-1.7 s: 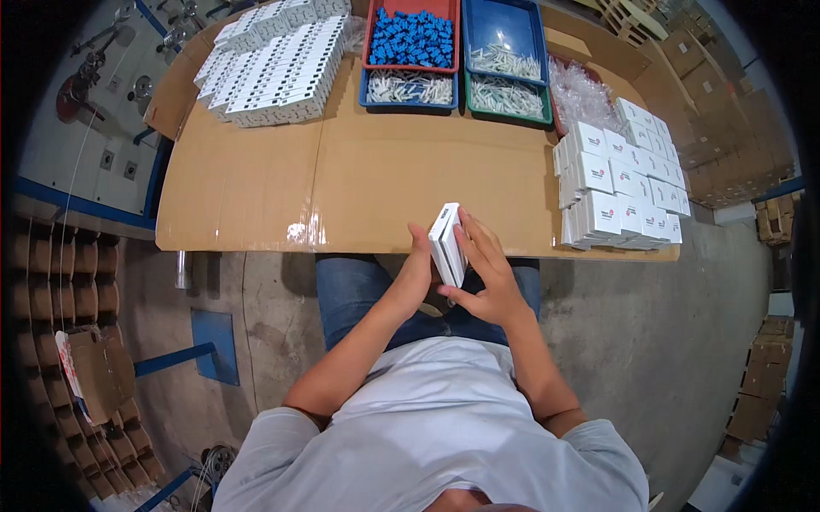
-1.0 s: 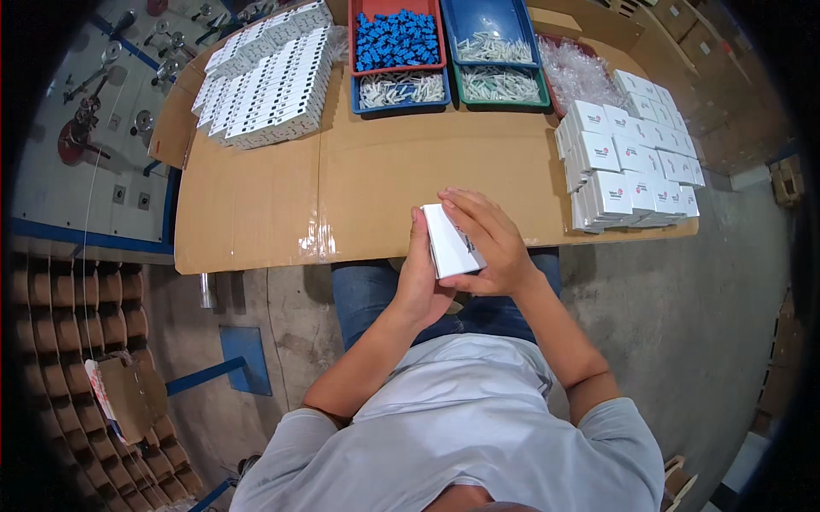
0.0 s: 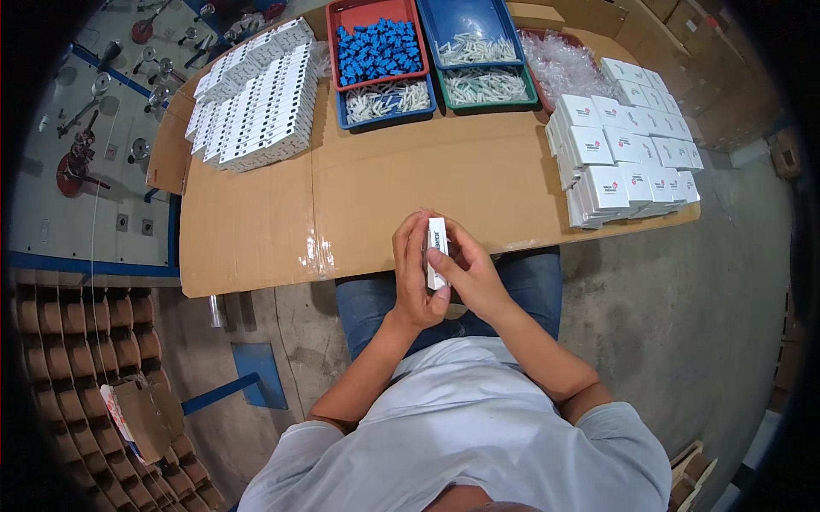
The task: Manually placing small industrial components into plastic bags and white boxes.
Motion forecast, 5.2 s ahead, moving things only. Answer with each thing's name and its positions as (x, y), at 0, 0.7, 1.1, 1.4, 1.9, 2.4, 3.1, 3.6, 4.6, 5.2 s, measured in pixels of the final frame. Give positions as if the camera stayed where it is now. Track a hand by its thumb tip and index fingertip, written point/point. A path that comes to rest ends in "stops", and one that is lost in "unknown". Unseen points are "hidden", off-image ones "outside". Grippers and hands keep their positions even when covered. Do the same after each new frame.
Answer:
white square box base: (436, 252) (427, 267) (428, 267) (395, 246) (426, 260) (429, 270) (428, 246) (405, 247) (398, 192) (400, 186)
white square box cover: (445, 252) (438, 261) (440, 260) (413, 240) (437, 248) (438, 251) (436, 243) (434, 246) (470, 183) (474, 178)
left hand: (456, 283)/(427, 216) (435, 287)/(419, 232) (437, 289)/(418, 232) (368, 232)/(400, 203) (386, 222)/(442, 220) (399, 225)/(443, 226) (439, 275)/(411, 208) (404, 258)/(399, 211) (420, 212)/(375, 185) (429, 206)/(378, 181)
right hand: (429, 253)/(427, 217) (436, 262)/(423, 234) (440, 259)/(424, 239) (438, 263)/(435, 224) (434, 287)/(420, 231) (437, 276)/(428, 232) (424, 251)/(423, 217) (443, 239)/(426, 222) (471, 208)/(474, 189) (474, 200)/(486, 180)

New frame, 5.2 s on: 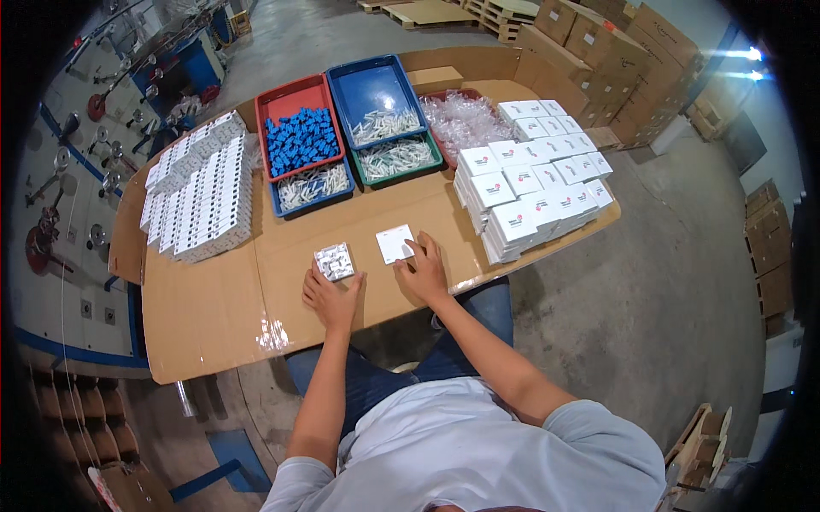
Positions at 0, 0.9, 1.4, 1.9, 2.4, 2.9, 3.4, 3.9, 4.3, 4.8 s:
small clear plastic bag: hidden hidden hidden (440, 157) (393, 258) (388, 260) (359, 246) (352, 249) stops
left hand: (361, 276)/(313, 261) (362, 288)/(315, 270) (362, 289)/(317, 269) (355, 267)/(347, 257) (368, 237)/(370, 241) (363, 236)/(366, 236) (337, 239)/(341, 244) (326, 248)/(332, 252) (363, 258)/(354, 258) (365, 261)/(361, 261)
right hand: (399, 262)/(406, 242) (499, 99)/(499, 98) (493, 87)/(497, 88) (446, 142)/(441, 130) (402, 238)/(401, 233) (397, 232)/(394, 235) (386, 255)/(380, 257) (371, 263)/(369, 267) (373, 265)/(378, 267) (376, 265)/(377, 269)

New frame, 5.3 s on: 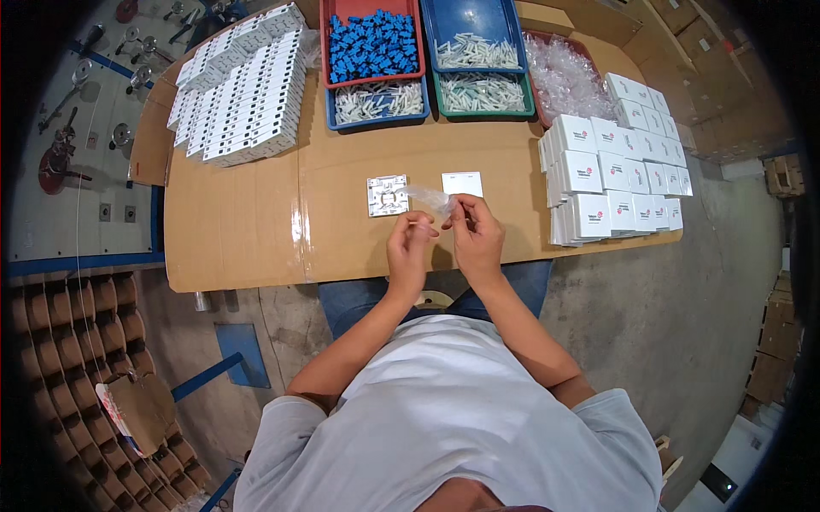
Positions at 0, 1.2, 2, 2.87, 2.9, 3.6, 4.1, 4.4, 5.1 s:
small clear plastic bag: (429, 198) (430, 232) (425, 233) (417, 228) (418, 227) (421, 233) (425, 242) stops
left hand: (432, 221)/(431, 220) (432, 245)/(428, 218) (431, 242)/(430, 215) (428, 238)/(416, 212) (427, 238)/(414, 211) (432, 241)/(424, 219) (431, 243)/(425, 226) (437, 247)/(428, 231) (440, 247)/(429, 231)
right hand: (455, 206)/(453, 201) (438, 231)/(443, 225) (436, 232)/(430, 233) (442, 223)/(432, 217) (443, 222)/(433, 215) (452, 218)/(451, 212) (495, 91)/(495, 87) (487, 65)/(481, 63) (471, 73)/(463, 69)

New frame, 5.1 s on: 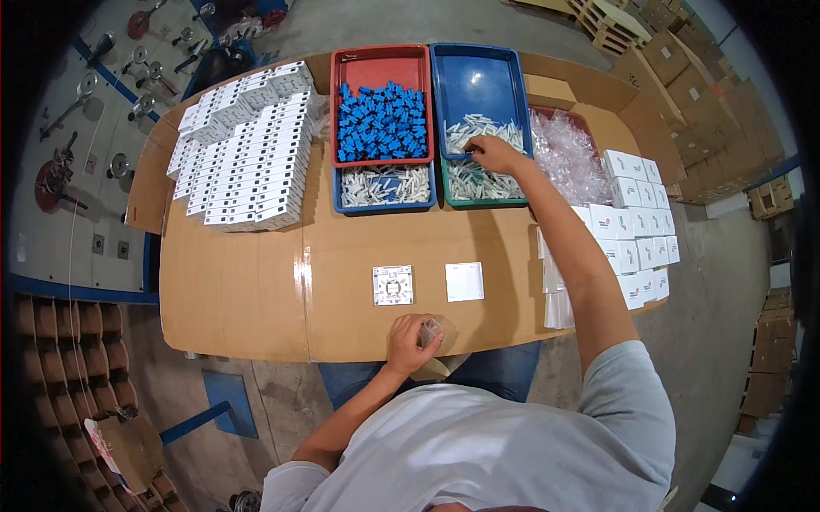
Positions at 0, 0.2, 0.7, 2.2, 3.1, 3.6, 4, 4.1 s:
small clear plastic bag: (429, 333) (430, 331) (430, 332) (418, 316) (427, 321) (423, 314) stops
small screw with white wall plug: hidden hidden (480, 145) (444, 265) hidden hidden hidden hidden
small screw with white wall plug: hidden hidden hidden hidden hidden (386, 169) (422, 279) (420, 296)
left hand: (440, 333)/(431, 318) (441, 333)/(431, 318) (441, 332)/(432, 317) (403, 298)/(437, 302) (417, 304)/(444, 312) (407, 294)/(443, 312) (400, 288)/(438, 303) (401, 290)/(438, 305)
right hand: (475, 154)/(467, 149) (482, 157)/(470, 149) (482, 150)/(478, 145) (445, 266)/(444, 264) (360, 189)/(355, 182) (389, 173)/(388, 171) (426, 275)/(424, 272) (426, 293)/(424, 288)

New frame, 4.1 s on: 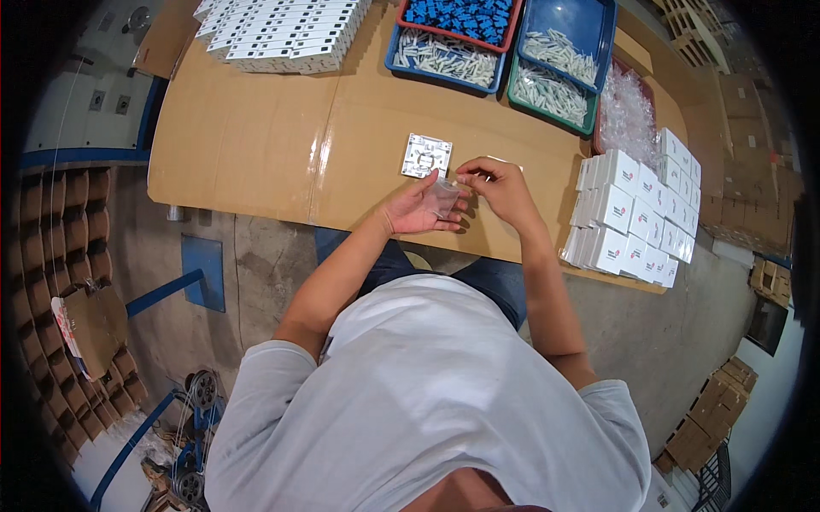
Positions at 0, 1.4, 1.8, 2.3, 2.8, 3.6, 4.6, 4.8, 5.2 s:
small clear plastic bag: (443, 198) (441, 207) (444, 204) (445, 215) (443, 209) (444, 209) (449, 200) (447, 202) (440, 208)
small screw with white wall plug: hidden hidden hidden hidden hidden (544, 68) (459, 186) (452, 192) hidden
left hand: (434, 168)/(468, 196) (435, 179)/(460, 195) (435, 178)/(461, 195) (434, 190)/(462, 206) (434, 185)/(463, 207) (437, 185)/(464, 207) (442, 179)/(470, 201) (442, 180)/(468, 202) (433, 182)/(456, 205)
right hand: (462, 178)/(461, 172) (441, 188)/(445, 190) (452, 201)/(448, 199) (473, 171)/(469, 167) (571, 104)/(570, 101) (545, 73)/(543, 66) (467, 184)/(463, 178) (462, 192)/(459, 188) (516, 140)/(513, 136)

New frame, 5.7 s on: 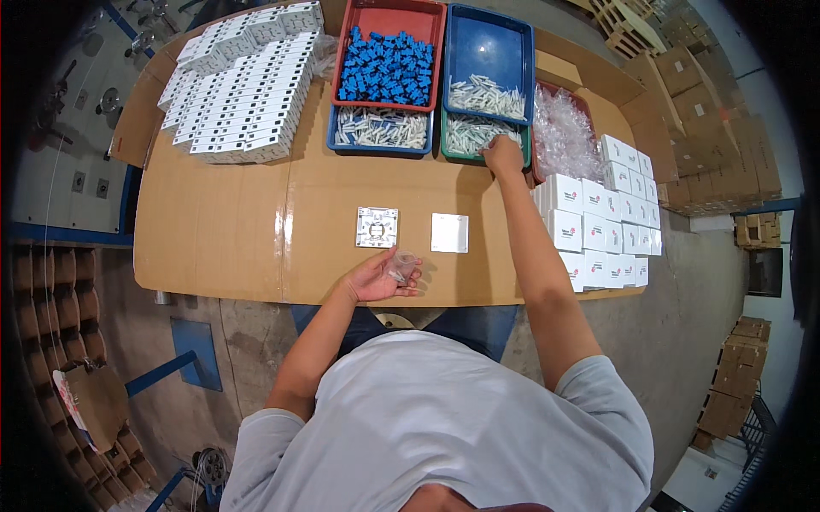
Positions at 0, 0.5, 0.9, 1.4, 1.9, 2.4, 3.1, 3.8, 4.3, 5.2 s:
small clear plastic bag: (402, 269) (401, 269) (402, 267) (403, 262) (406, 273) (406, 267) (405, 260) (405, 258) (405, 259) (418, 255)
small screw with white wall plug: hidden (497, 142) (496, 146) (405, 249) hidden hidden hidden hidden hidden hidden
small screw with white wall plug: hidden hidden hidden hidden hidden hidden (409, 120) (443, 214) (411, 246) hidden
left hand: (393, 244)/(419, 263) (391, 244)/(419, 263) (392, 242)/(419, 258) (395, 241)/(421, 255) (394, 246)/(423, 265) (398, 245)/(427, 265) (395, 237)/(426, 256) (393, 237)/(427, 250) (394, 243)/(420, 254) (410, 242)/(416, 240)
right hand: (480, 151)/(492, 149) (493, 136)/(494, 136) (498, 142)/(494, 136) (412, 250)/(408, 245) (424, 192)/(421, 188) (408, 144)/(413, 141) (413, 127)/(410, 122) (447, 214)/(444, 210) (418, 246)/(415, 241) (442, 261)/(435, 252)

